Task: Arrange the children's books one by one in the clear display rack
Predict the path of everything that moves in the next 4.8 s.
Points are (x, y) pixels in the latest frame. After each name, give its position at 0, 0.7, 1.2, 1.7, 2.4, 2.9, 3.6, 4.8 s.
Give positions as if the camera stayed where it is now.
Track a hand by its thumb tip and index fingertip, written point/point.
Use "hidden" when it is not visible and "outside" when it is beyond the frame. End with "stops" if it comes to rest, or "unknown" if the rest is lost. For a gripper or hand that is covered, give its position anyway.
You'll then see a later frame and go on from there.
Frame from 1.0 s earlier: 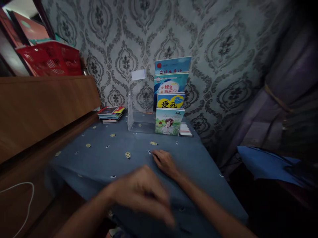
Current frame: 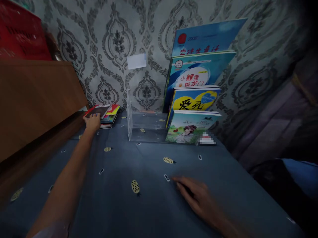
blue-purple children's book with dark brown back cover: (98, 112) (97, 115) (101, 143) (105, 152) (115, 173) (166, 197) (172, 198) (170, 196)
left hand: (97, 119)/(100, 116) (97, 126)/(99, 122) (98, 155)/(104, 149) (111, 148)/(113, 143) (119, 154)/(120, 147) (160, 169)/(160, 159) (99, 148)/(93, 145) outside
right hand: (178, 183)/(169, 181) (178, 184)/(170, 182) (177, 185)/(172, 181) (178, 185)/(175, 182) (177, 183)/(170, 181) (186, 171)/(176, 166) (188, 160)/(181, 155) (183, 175)/(176, 163)

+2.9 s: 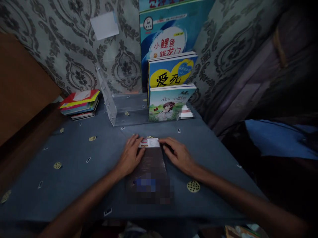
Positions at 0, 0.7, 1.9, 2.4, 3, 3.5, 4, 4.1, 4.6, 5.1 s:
blue-purple children's book with dark brown back cover: (148, 169) (153, 169) (153, 167) (137, 151) (136, 153) (149, 143) stops
left hand: (142, 148)/(143, 138) (83, 140)/(77, 137) (172, 225)/(179, 198) (140, 167)/(137, 166) (154, 158)/(153, 149) (168, 152)/(166, 146) (170, 153)/(168, 145) (170, 153)/(168, 145) (168, 153)/(167, 146) (166, 153)/(166, 147)
right hand: (164, 145)/(157, 142) (166, 135)/(161, 131) (162, 148)/(157, 139) (163, 149)/(160, 153) (158, 141)/(149, 137) (169, 134)/(161, 130) (170, 132)/(162, 128) (170, 132)/(162, 128) (173, 138)/(165, 136) (181, 146)/(172, 145)

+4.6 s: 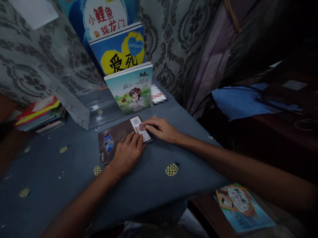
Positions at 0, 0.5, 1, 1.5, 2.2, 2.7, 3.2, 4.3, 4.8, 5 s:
left hand: (143, 143)/(142, 137) (141, 143)/(142, 137) (140, 143)/(142, 136) (129, 136)/(128, 134) (113, 143)/(117, 130) (116, 139)/(117, 133) (144, 163)/(140, 151) (144, 156)/(142, 150) (146, 158)/(141, 152) (134, 154)/(136, 146)
right hand: (145, 126)/(138, 127) (151, 133)/(144, 134) (153, 133)/(145, 134) (150, 141)/(145, 143) (139, 129)/(140, 131) (134, 125)/(140, 126) (143, 145)/(153, 152) (148, 149)/(160, 159) (148, 160)/(158, 168) (146, 166)/(152, 165)

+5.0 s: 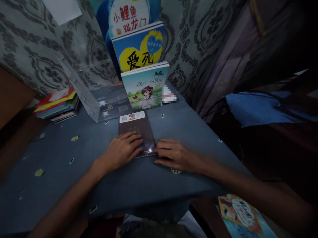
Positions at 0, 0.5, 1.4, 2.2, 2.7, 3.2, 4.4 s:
blue-purple children's book with dark brown back cover: (136, 134) (133, 136) (133, 141) (134, 141) (135, 141) (136, 142) (141, 214)
left hand: (142, 148)/(144, 141) (134, 151)/(135, 138) (132, 167)/(135, 150) (131, 167)/(136, 151) (132, 169)/(136, 151) (126, 149)/(127, 134) (115, 215)/(130, 196)
right hand: (154, 160)/(159, 161) (154, 151)/(154, 153) (156, 163)/(155, 165) (138, 141)/(132, 135) (136, 127)/(130, 122) (137, 127)/(132, 120) (164, 198)/(150, 185)

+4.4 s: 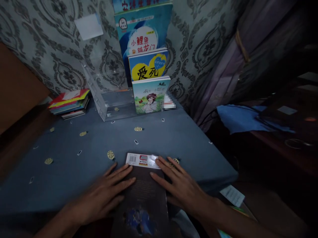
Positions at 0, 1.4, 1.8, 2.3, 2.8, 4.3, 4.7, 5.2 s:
blue-purple children's book with dark brown back cover: (142, 197) (132, 136) (133, 133) (134, 133) (134, 133) (136, 136) (137, 131) (136, 132)
left hand: (120, 197)/(134, 179) (136, 130)/(137, 127) (149, 135)/(146, 134) (149, 133)/(146, 135) (149, 134)/(146, 135) (138, 128)/(141, 124) (151, 154)/(153, 142) (149, 150)/(150, 143)
right hand: (162, 189)/(150, 175) (150, 127)/(151, 130) (159, 113)/(153, 117) (160, 113)/(154, 118) (160, 115)/(154, 121) (148, 118)/(142, 116) (146, 121)/(142, 118) (147, 130)/(142, 124)

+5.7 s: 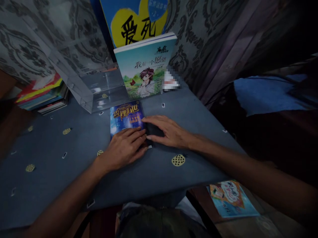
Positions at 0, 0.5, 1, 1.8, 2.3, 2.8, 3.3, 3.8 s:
left hand: (147, 146)/(147, 138) (147, 148)/(146, 141) (139, 123)/(141, 113) (134, 114)/(136, 107) (113, 115)/(116, 108) stops
right hand: (146, 137)/(139, 121) (145, 145)/(137, 122) (146, 146)/(139, 114) (143, 134)/(137, 114) (131, 119)/(132, 103) (138, 155)/(131, 124) (134, 142)/(132, 119) (129, 120)/(133, 105)

